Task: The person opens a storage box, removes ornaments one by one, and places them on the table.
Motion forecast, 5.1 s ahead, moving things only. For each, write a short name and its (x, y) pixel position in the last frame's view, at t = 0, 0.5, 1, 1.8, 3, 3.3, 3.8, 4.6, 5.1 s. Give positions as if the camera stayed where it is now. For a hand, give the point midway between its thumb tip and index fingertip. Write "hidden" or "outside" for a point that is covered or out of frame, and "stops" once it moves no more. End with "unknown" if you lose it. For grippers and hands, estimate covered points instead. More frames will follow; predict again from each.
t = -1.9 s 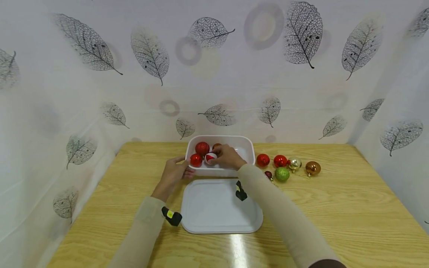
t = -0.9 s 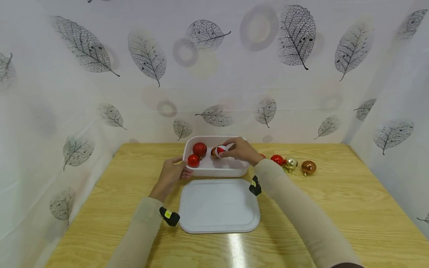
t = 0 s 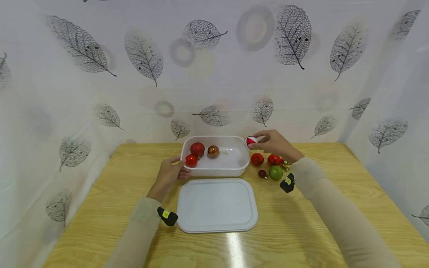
red and white ball ornament: (251, 142) (267, 144) (283, 153) (292, 170) (290, 175) stops
right hand: (250, 142) (267, 143) (284, 151) (293, 168) (291, 174) (292, 173) (291, 164) (260, 152) (236, 153)

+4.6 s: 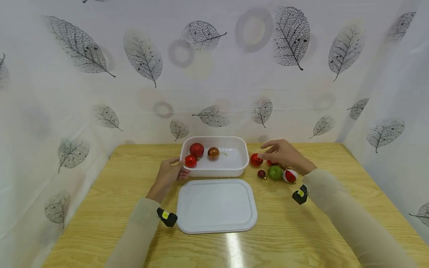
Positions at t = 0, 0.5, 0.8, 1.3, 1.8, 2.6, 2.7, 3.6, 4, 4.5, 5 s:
copper ball ornament: (213, 153) (213, 153) (213, 153) (213, 153) (213, 153) (212, 153) (212, 153) (212, 153) (215, 152) (219, 148) (230, 145)
right hand: (260, 152) (236, 153) (226, 155) (220, 154) (216, 154) (212, 153) (212, 153) (212, 154) (214, 152) (219, 149) (229, 145)

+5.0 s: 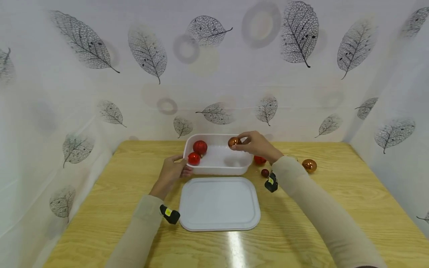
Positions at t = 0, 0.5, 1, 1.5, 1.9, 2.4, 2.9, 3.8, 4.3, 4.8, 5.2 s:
copper ball ornament: (234, 143) (252, 140) (273, 141) (297, 148) (312, 159) (317, 171) (312, 179) stops
right hand: (233, 144) (251, 141) (273, 141) (297, 148) (313, 157) (317, 170) (314, 178) (315, 177) (315, 177) (318, 164) (298, 152)

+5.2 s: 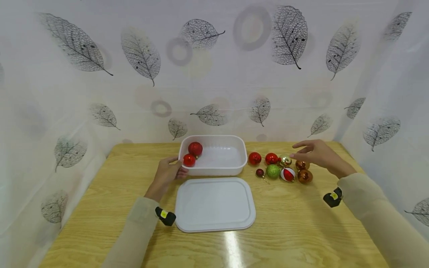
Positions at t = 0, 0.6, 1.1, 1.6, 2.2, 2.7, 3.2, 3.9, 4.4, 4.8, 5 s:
shiny red ball ornament: (189, 160) (189, 160) (189, 160) (189, 160) (189, 160) (189, 160) (189, 161) (189, 162) (199, 157) (209, 150) (213, 147)
right hand: (291, 152) (253, 150) (228, 154) (213, 157) (197, 162) (193, 160) (189, 161) (187, 163) (198, 156) (208, 150) (212, 147)

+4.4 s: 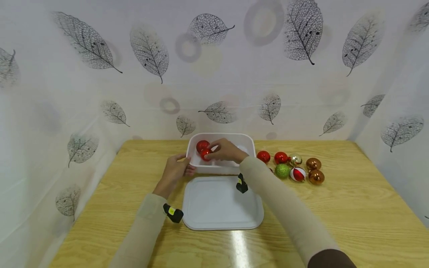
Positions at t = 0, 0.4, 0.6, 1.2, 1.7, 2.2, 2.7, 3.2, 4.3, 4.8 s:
shiny red ball ornament: (206, 155) (217, 149) (221, 145) (240, 140) (260, 145) (275, 157) (280, 169) (282, 181) (280, 188) (276, 186)
right hand: (205, 154) (216, 148) (220, 145) (239, 140) (259, 144) (275, 156) (280, 170) (281, 181) (280, 188) (281, 182)

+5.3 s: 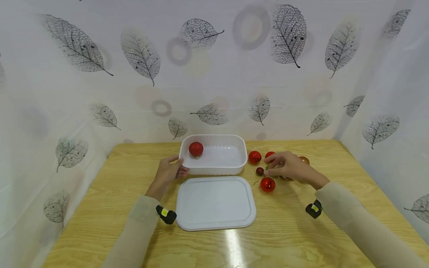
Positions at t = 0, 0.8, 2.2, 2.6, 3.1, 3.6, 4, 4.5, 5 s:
dark red ball ornament: (196, 149) (196, 149) (194, 150) (194, 150) (193, 150) (197, 149) (203, 145) (212, 140) (228, 136)
right hand: (264, 167) (228, 153) (198, 150) (197, 149) (194, 149) (197, 148) (203, 144) (212, 138) (228, 135)

